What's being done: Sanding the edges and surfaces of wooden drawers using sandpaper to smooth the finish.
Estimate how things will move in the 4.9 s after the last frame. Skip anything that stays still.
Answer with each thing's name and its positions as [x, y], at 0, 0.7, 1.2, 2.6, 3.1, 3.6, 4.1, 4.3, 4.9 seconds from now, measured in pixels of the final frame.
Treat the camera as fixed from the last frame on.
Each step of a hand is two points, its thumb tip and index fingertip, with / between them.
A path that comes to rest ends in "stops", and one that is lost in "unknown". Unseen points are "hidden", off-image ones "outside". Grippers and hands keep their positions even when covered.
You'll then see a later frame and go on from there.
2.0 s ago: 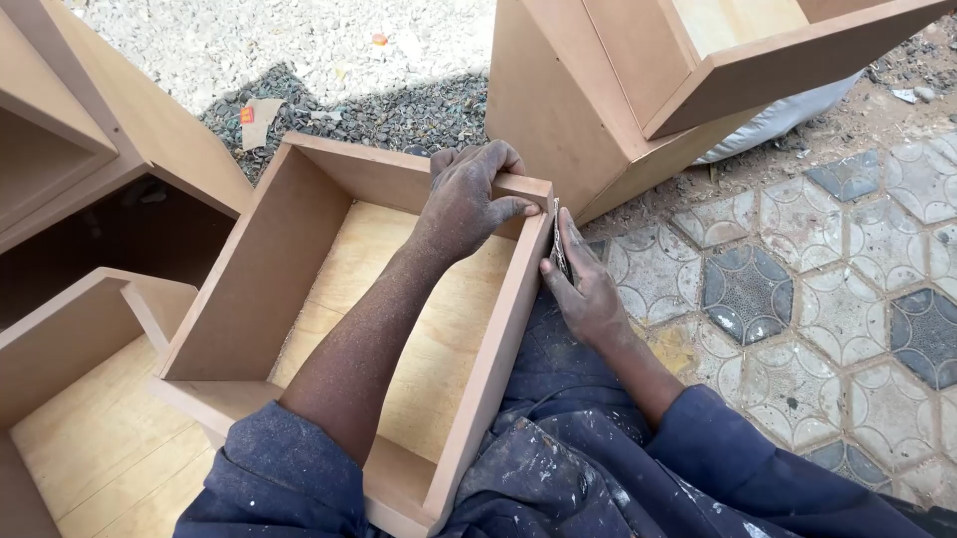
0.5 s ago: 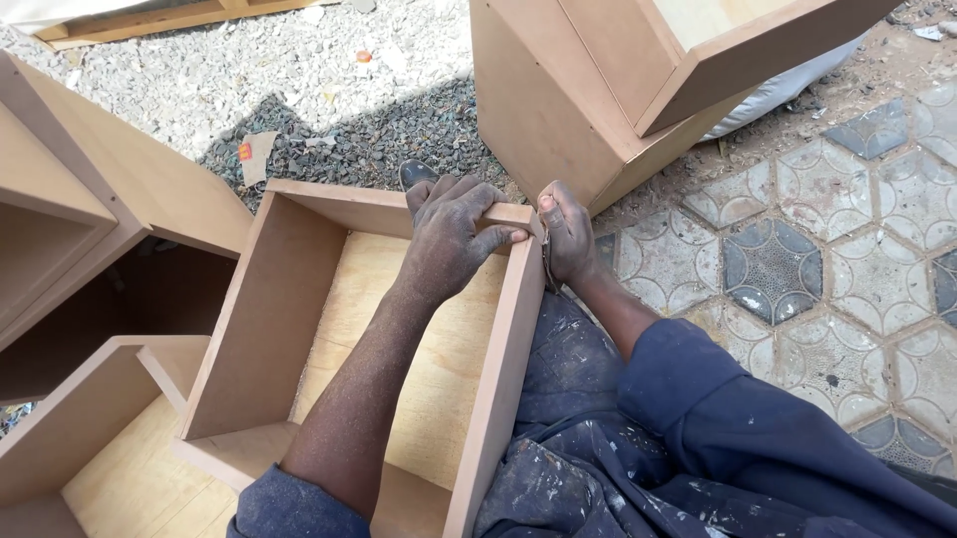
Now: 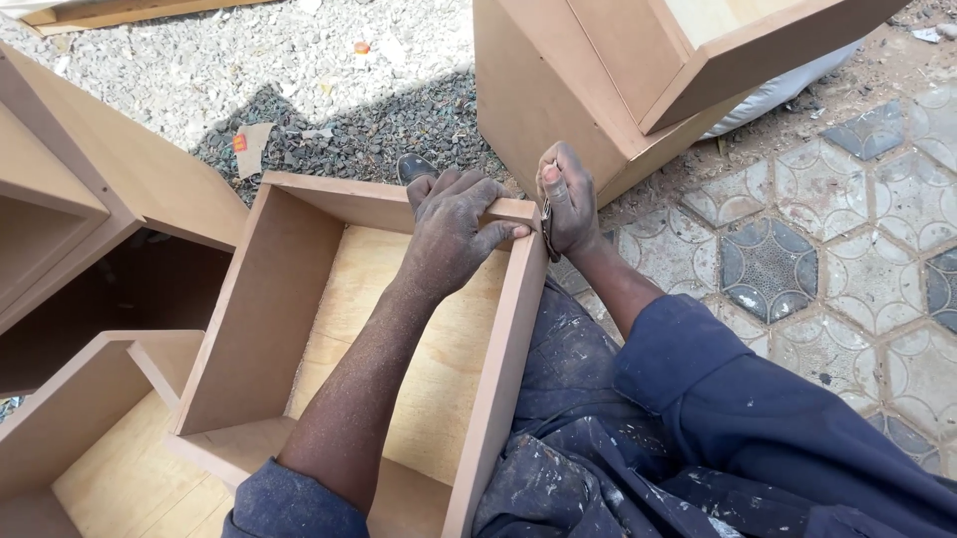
wooden drawer with plywood bottom: [371, 348] [370, 351] [368, 354] [368, 362] [360, 361] [359, 364] [358, 361] [355, 360] [347, 365]
folded piece of sandpaper: [546, 224] [551, 247] [542, 218] [561, 256] [552, 266] [553, 268] [552, 267] [550, 274] [534, 248]
right hand: [549, 166]/[543, 183] [552, 184]/[538, 213] [510, 143]/[471, 166] [534, 274]/[553, 234] [543, 274]/[544, 247] [546, 276]/[541, 247] [548, 277]/[547, 262] [542, 277]/[536, 250] [526, 250]/[518, 220]

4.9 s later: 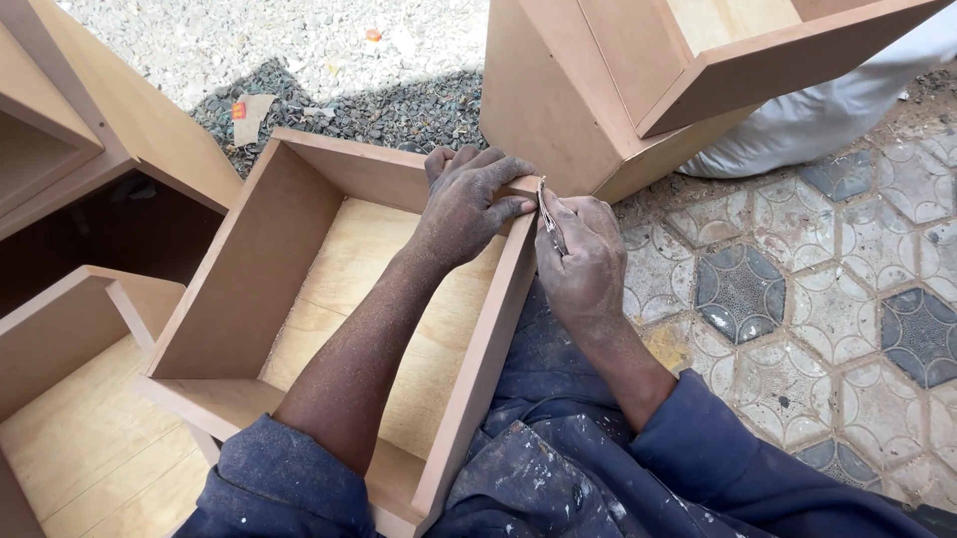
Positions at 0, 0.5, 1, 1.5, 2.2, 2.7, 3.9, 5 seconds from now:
folded piece of sandpaper: [550, 218] [549, 234] [542, 220] [545, 236] [546, 227] [557, 192] [554, 209] [556, 238]
left hand: [535, 207]/[533, 176] [535, 207]/[530, 175] [533, 208]/[528, 175] [532, 209]/[530, 179] [528, 207]/[525, 177] [530, 212]/[517, 173] [529, 211]/[501, 174] [530, 211]/[513, 180]
right hand: [543, 220]/[539, 189] [548, 242]/[545, 216] [538, 232]/[537, 196] [547, 248]/[547, 220] [545, 232]/[544, 210] [549, 213]/[540, 187] [549, 225]/[532, 192] [555, 263]/[539, 215]

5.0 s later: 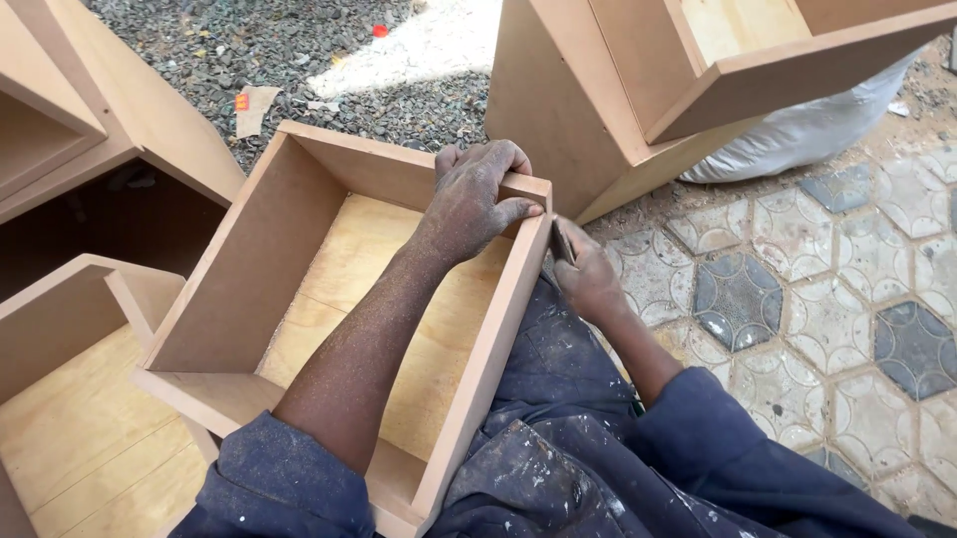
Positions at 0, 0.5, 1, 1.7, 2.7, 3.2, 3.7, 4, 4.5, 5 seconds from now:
wooden drawer with plywood bottom: [353, 312] [353, 309] [373, 309] [363, 314] [360, 317] [355, 313] stops
folded piece of sandpaper: [562, 242] [565, 228] [590, 263] [562, 256] [566, 250] [570, 222] [561, 235] [563, 226] [567, 257] [561, 252]
left hand: [540, 214]/[524, 181] [542, 216]/[521, 184] [553, 195]/[539, 186] [552, 212]/[542, 187] [545, 216]/[540, 185] [542, 214]/[543, 181] [541, 214]/[547, 181] [541, 213]/[544, 181] stops
right hand: [560, 267]/[546, 218] [561, 242]/[542, 193] [583, 283]/[591, 231] [552, 255]/[552, 243] [555, 252]/[555, 242] [554, 217]/[551, 206] [555, 235]/[549, 219] [555, 220]/[548, 202] [557, 261]/[564, 240] [554, 253]/[550, 235]

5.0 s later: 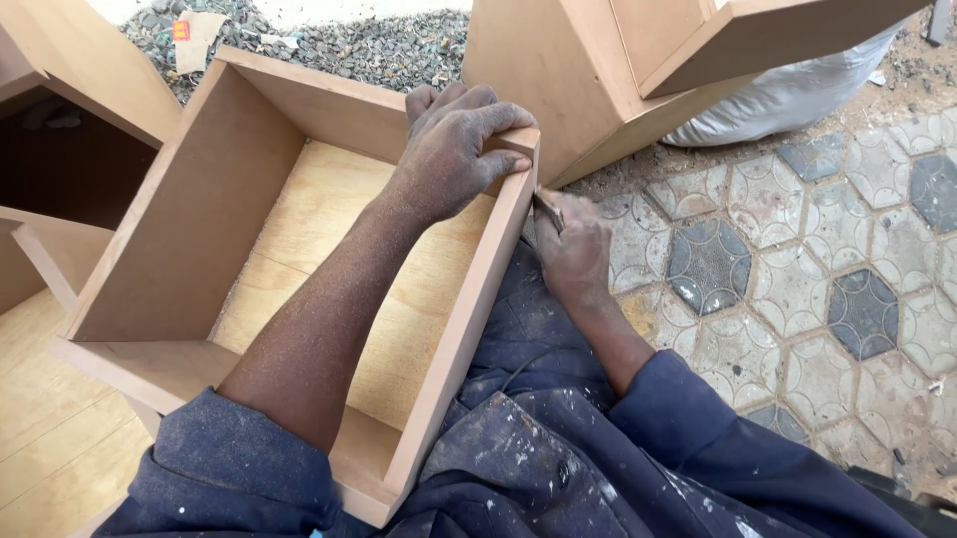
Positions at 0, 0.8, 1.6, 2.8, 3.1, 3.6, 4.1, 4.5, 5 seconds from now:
wooden drawer with plywood bottom: [311, 269] [314, 272] [314, 272] [308, 267] [311, 267] [311, 260] [318, 264] [336, 264] [340, 261]
folded piece of sandpaper: [547, 211] [553, 187] [539, 205] [539, 207] [536, 173] [538, 203] [542, 210] [541, 221] [527, 265]
right hand: [539, 212]/[536, 192] [542, 184]/[546, 163] [537, 211]/[532, 182] [535, 213]/[535, 187] [526, 170]/[535, 135] [531, 199]/[530, 173] [537, 208]/[533, 189] [535, 257]/[510, 245] [532, 281]/[518, 270]

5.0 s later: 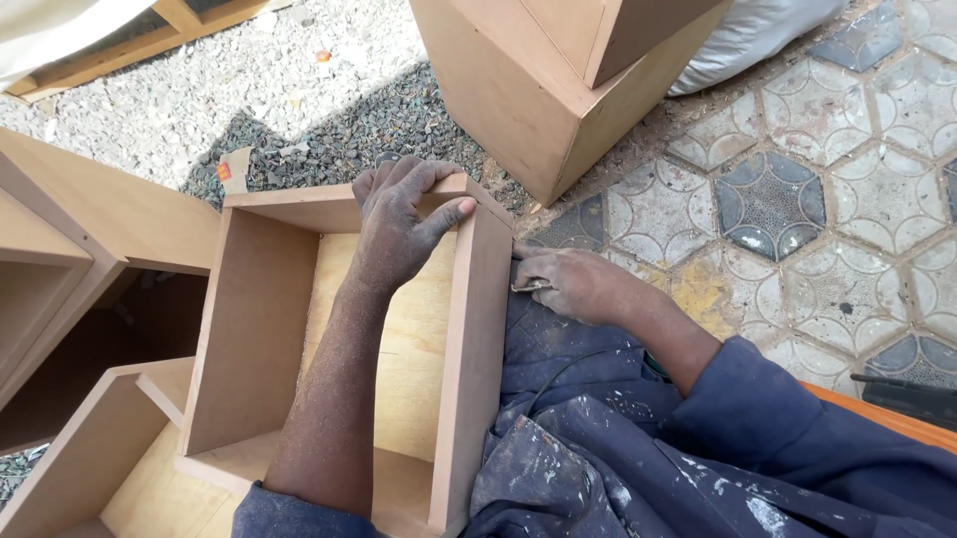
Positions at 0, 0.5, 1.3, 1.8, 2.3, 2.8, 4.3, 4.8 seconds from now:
wooden drawer with plywood bottom: [344, 353] [349, 356] [333, 364] stops
folded piece of sandpaper: [529, 281] [548, 218] [472, 203] [499, 226] [485, 217] [476, 214] [498, 203] [455, 153]
left hand: [473, 204]/[462, 176] [475, 203]/[460, 165] [472, 202]/[444, 178] [471, 204]/[444, 183] [474, 211]/[447, 188] [471, 210]/[446, 186] [471, 214]/[424, 184] [474, 213]/[427, 183]
right hand: [538, 295]/[524, 288] [545, 237]/[550, 204] [487, 228]/[468, 189] [509, 242]/[494, 207] [494, 237]/[479, 197] [487, 236]/[468, 198] [499, 208]/[470, 178] [478, 183]/[454, 129]

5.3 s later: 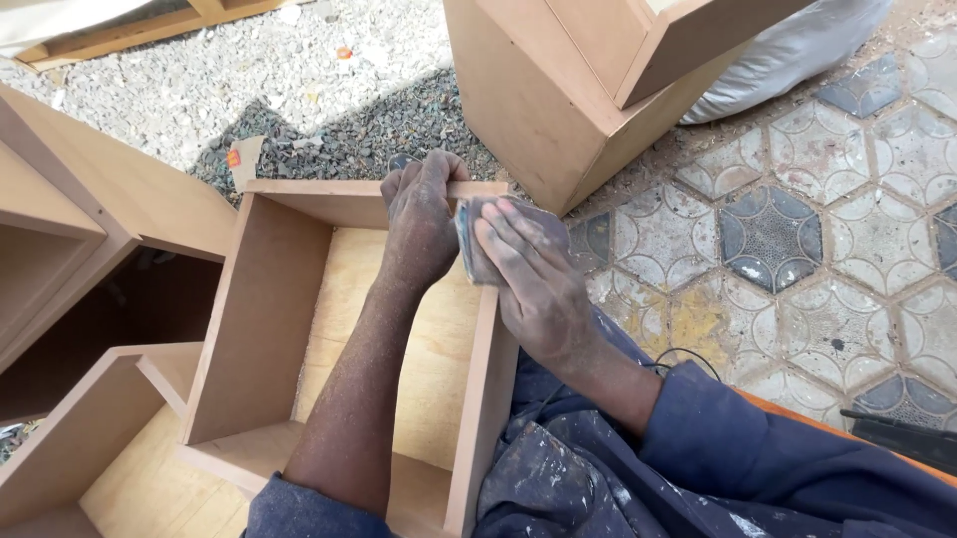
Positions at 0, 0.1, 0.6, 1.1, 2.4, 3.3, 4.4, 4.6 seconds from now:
folded piece of sandpaper: [487, 239] [503, 241] [551, 261] [528, 239] [505, 215] [541, 257] stops
left hand: [490, 206]/[457, 186] [497, 212]/[463, 183] [505, 213]/[473, 186] [506, 211]/[475, 188] [498, 213]/[463, 190] [522, 201]/[464, 163] [486, 188]/[490, 178] [480, 191]/[485, 174]
right hand: [500, 254]/[470, 222] [516, 263]/[502, 219] [556, 271]/[551, 246] [523, 244]/[522, 221] [511, 225]/[498, 194] [532, 279]/[534, 232] [521, 301]/[533, 228] [520, 296]/[534, 227]

